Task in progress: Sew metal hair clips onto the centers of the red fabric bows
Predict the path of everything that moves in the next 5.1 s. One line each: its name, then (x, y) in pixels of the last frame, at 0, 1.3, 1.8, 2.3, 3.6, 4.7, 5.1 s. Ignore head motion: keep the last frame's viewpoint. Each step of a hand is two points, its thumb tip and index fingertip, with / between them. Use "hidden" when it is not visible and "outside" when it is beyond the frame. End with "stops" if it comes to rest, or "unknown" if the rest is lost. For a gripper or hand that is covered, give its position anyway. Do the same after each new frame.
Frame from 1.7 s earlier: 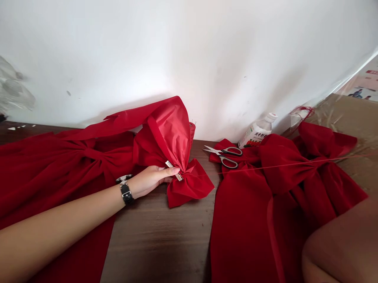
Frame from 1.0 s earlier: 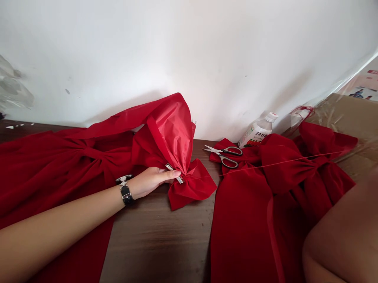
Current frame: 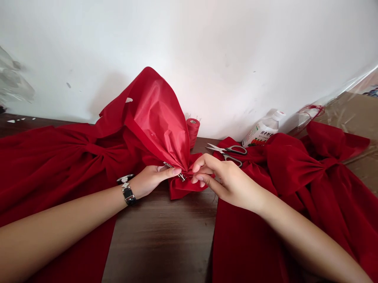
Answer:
sewing needle with red thread: (193, 176) (187, 178) (187, 179) (187, 180) (186, 180) (187, 185) (187, 184)
right hand: (199, 177)/(194, 179) (190, 178)/(196, 186) (191, 179)/(198, 189) (193, 178)/(198, 190) (189, 186)/(189, 186) (192, 189)/(193, 195) (191, 187)/(195, 195)

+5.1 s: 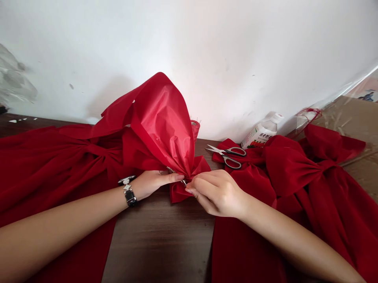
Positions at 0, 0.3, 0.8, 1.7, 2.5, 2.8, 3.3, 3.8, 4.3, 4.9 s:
sewing needle with red thread: (187, 185) (186, 185) (187, 184) (189, 178) (188, 180) (187, 182) (193, 170) hidden hidden (193, 172)
right hand: (191, 188)/(195, 195) (193, 187)/(193, 194) (191, 185)/(193, 192) (190, 183)/(194, 184) (185, 182)/(206, 190) (185, 184)/(207, 190) (193, 170)/(199, 184) (205, 167)/(207, 175) outside (190, 178)/(186, 182)

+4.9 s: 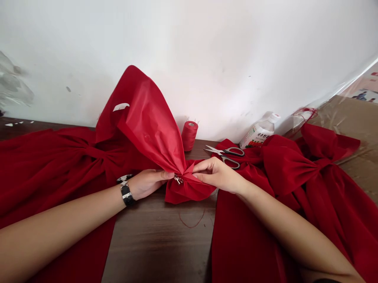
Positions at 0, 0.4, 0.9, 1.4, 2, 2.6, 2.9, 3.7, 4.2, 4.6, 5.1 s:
red fabric bow with metal hair clip: (164, 141) (161, 143) (166, 143) (167, 145) (169, 146) (169, 146) (169, 147) (168, 145) stops
sewing needle with red thread: (191, 173) (191, 173) (199, 164) (257, 128) (294, 112) (320, 106) (315, 109) (235, 139) (192, 179) stops
left hand: (175, 174)/(182, 171) (175, 174)/(182, 170) (175, 170)/(183, 174) (176, 171)/(181, 175) (177, 173)/(180, 179) (177, 173)/(180, 178) (176, 174)/(180, 178) (174, 171)/(178, 177) (175, 174)/(182, 175) (175, 174)/(181, 175) (177, 176)/(185, 174)
right hand: (189, 179)/(185, 183) (190, 178)/(186, 178) (199, 162)/(203, 165) (262, 117)/(260, 125) (300, 109)/(298, 111) (320, 113)/(322, 104) (313, 116)/(318, 106) (238, 139)/(232, 136) (195, 181)/(195, 183) (194, 183)/(196, 183) (190, 182)/(190, 186)

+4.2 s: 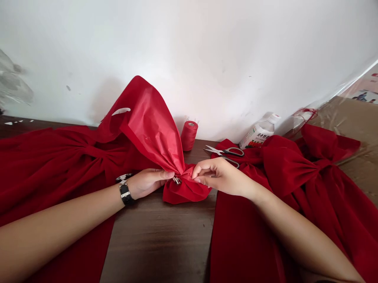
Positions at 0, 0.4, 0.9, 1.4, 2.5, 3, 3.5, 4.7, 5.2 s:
right hand: (194, 181)/(195, 183) (193, 183)/(196, 183) (190, 182)/(190, 186) (190, 180)/(196, 188) (188, 179)/(188, 181) (189, 177)/(192, 181) (190, 177)/(192, 182) (194, 173)/(195, 180) (190, 176)/(194, 183)

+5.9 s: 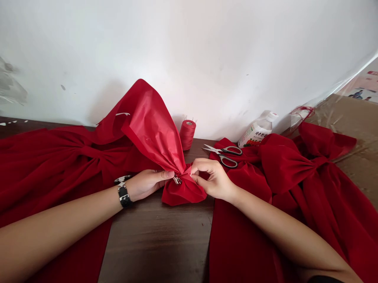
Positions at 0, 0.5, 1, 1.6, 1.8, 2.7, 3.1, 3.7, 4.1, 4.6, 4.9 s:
right hand: (189, 175)/(191, 182) (189, 174)/(190, 181) (190, 173)/(191, 180) (184, 177)/(189, 182) (184, 178)/(186, 180) (186, 177)/(185, 181) (183, 180)/(193, 171) (187, 171)/(189, 166) (183, 178)/(189, 168) (185, 176)/(188, 166) (183, 181)/(187, 166)

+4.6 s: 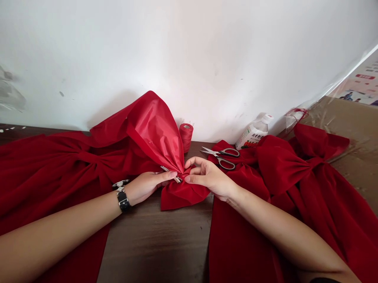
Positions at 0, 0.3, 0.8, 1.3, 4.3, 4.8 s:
red fabric bow with metal hair clip: (166, 149) (166, 149) (166, 149) (167, 151) (160, 151) (151, 144)
left hand: (177, 172)/(180, 178) (177, 172)/(180, 177) (178, 172)/(181, 177) (176, 173)/(179, 179) (179, 182)/(184, 181) (175, 171)/(182, 171)

